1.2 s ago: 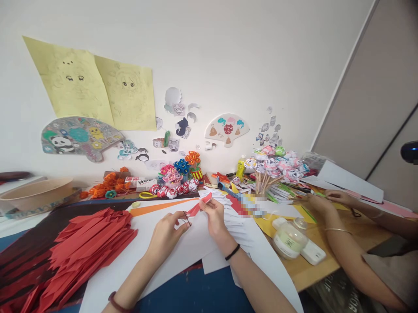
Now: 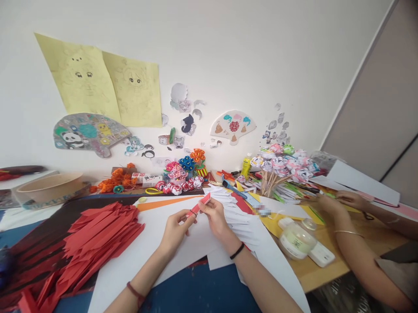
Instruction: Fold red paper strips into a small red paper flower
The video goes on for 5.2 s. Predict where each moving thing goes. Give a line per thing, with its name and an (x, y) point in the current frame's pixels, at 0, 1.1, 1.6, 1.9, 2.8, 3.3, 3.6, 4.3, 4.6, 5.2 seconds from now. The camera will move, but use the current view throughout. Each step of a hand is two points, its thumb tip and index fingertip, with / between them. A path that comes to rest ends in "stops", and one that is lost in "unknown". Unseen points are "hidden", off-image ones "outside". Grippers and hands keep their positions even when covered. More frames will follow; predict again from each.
red and white folded paper strip bundle: (199, 207) (192, 212) (189, 215) (189, 214) (190, 215) (187, 218) (189, 218) (196, 210) (199, 205) (201, 204)
left hand: (196, 214)/(198, 218) (192, 212)/(193, 218) (187, 216)/(188, 215) (187, 217)/(188, 213) (189, 218)/(188, 219) (185, 219)/(186, 224) (186, 220)/(188, 222) (194, 218)/(195, 220) (199, 222)/(201, 221) (192, 230)/(201, 223)
right hand: (199, 204)/(201, 204) (195, 211)/(195, 208) (196, 208)/(193, 209) (196, 208)/(195, 210) (193, 213)/(192, 213) (189, 218)/(188, 215) (191, 218)/(189, 221) (200, 208)/(197, 211) (202, 203)/(200, 207) (202, 203)/(201, 207)

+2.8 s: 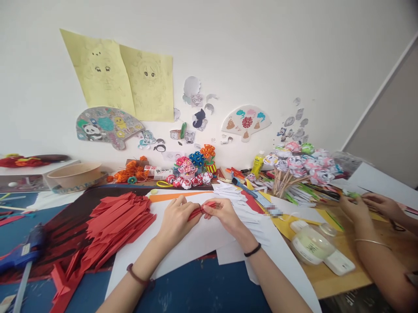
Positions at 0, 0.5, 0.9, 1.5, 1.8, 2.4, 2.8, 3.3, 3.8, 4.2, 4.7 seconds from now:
red and white folded paper strip bundle: (201, 210) (199, 212) (200, 212) (207, 205) (210, 200) (212, 199) (212, 202) (214, 201) (216, 200) (217, 203) (217, 204)
small black elastic band: (201, 210) (199, 212) (200, 212) (205, 208) (210, 208) (212, 206) (212, 206) (209, 203) (205, 198) (207, 201) (210, 201)
left hand: (201, 212)/(199, 212) (196, 213)/(197, 217) (197, 213)/(199, 216) (205, 212)/(206, 214) (211, 217)/(212, 216) (203, 224)/(212, 218) (191, 218)/(212, 212) (183, 214)/(212, 208) (182, 218)/(209, 208) (179, 210)/(212, 209) (181, 204)/(213, 209)
right hand: (204, 207)/(203, 208) (201, 212)/(199, 209) (202, 212)/(200, 215) (211, 203)/(208, 205) (213, 199)/(210, 202) (212, 198)/(211, 202) (215, 201)/(215, 205) (217, 200)/(220, 205) (219, 199)/(225, 205) (221, 201)/(228, 203) (220, 203)/(226, 203)

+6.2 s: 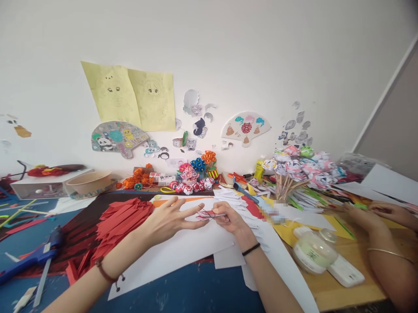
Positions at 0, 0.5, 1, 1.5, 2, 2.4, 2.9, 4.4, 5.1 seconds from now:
red and white folded paper strip bundle: (211, 215) (213, 219) (197, 203) (198, 207) (199, 205) (207, 204) (203, 202) (196, 208) (196, 211)
small black elastic band: (208, 216) (216, 222) (196, 204) (198, 208) (198, 207) (205, 205) (203, 204) (195, 209) (196, 211)
left hand: (181, 214)/(207, 222) (192, 230)/(214, 229) (190, 226)/(197, 204) (196, 226)/(201, 208) (192, 222)/(200, 209) (194, 225)/(204, 206) (202, 229)/(208, 213) (195, 223)/(198, 211) (195, 227)/(200, 214)
right hand: (214, 213)/(221, 215) (215, 217)/(217, 219) (203, 209)/(202, 201) (205, 210)/(200, 212) (206, 204)/(202, 210) (211, 202)/(209, 214) (209, 202)/(207, 214) (203, 212)/(200, 204) (203, 212)/(198, 204)

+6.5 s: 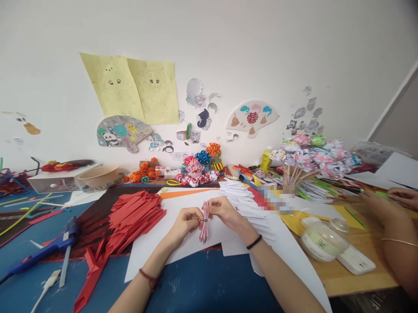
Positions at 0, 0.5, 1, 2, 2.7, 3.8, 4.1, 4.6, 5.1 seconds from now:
left hand: (198, 225)/(202, 223) (201, 222)/(201, 222) (205, 211)/(198, 226) (211, 218)/(199, 223) (210, 217)/(202, 223) (211, 216)/(203, 225) (209, 216)/(201, 225) stops
right hand: (204, 207)/(206, 215) (205, 208)/(203, 210) (205, 212)/(203, 212) (206, 208)/(204, 203) (207, 206)/(205, 197) (208, 202)/(206, 194) (206, 205)/(203, 198) (208, 202)/(204, 199) (207, 205)/(206, 207)

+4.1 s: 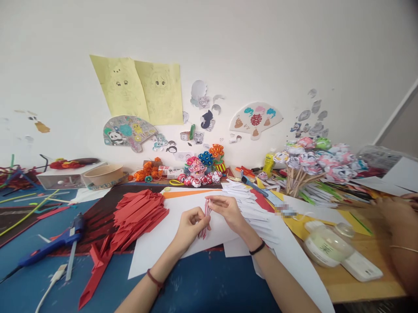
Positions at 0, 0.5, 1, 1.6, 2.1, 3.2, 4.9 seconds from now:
red and white folded paper strip bundle: (206, 217) (206, 216) (207, 220) (207, 221) (210, 217) (203, 204) (216, 202)
small black elastic band: hidden hidden hidden hidden hidden (204, 205) (217, 202)
left hand: (212, 216)/(204, 225) (211, 215)/(202, 224) (210, 218)/(202, 227) (211, 218)/(203, 226) (210, 216)/(206, 224) (203, 215)/(205, 213) (186, 224)/(215, 219)
right hand: (209, 205)/(206, 198) (211, 202)/(207, 199) (210, 205)/(209, 207) (211, 205)/(212, 209) (209, 206)/(207, 214) (212, 209)/(201, 204) (219, 203)/(219, 209)

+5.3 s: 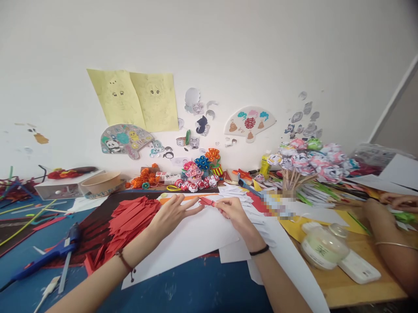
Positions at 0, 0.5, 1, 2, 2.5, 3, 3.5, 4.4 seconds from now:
red and white folded paper strip bundle: (212, 203) (213, 205) (206, 214) (197, 214) (205, 210) (206, 205) stops
small black elastic band: (212, 204) (214, 205) (208, 214) hidden hidden hidden (210, 204) hidden
left hand: (184, 214)/(206, 208) (176, 212)/(202, 211) (193, 220)/(202, 220) (193, 223)/(195, 223) (180, 218)/(197, 216) (174, 220)/(200, 212) (179, 218)/(201, 213) (206, 220)/(212, 210)
right hand: (215, 203)/(218, 211) (216, 205)/(223, 209) (210, 214)/(216, 221) (199, 218)/(196, 214) (211, 209)/(209, 215) (212, 205)/(208, 209) (212, 204)/(210, 210) (216, 207)/(210, 209)

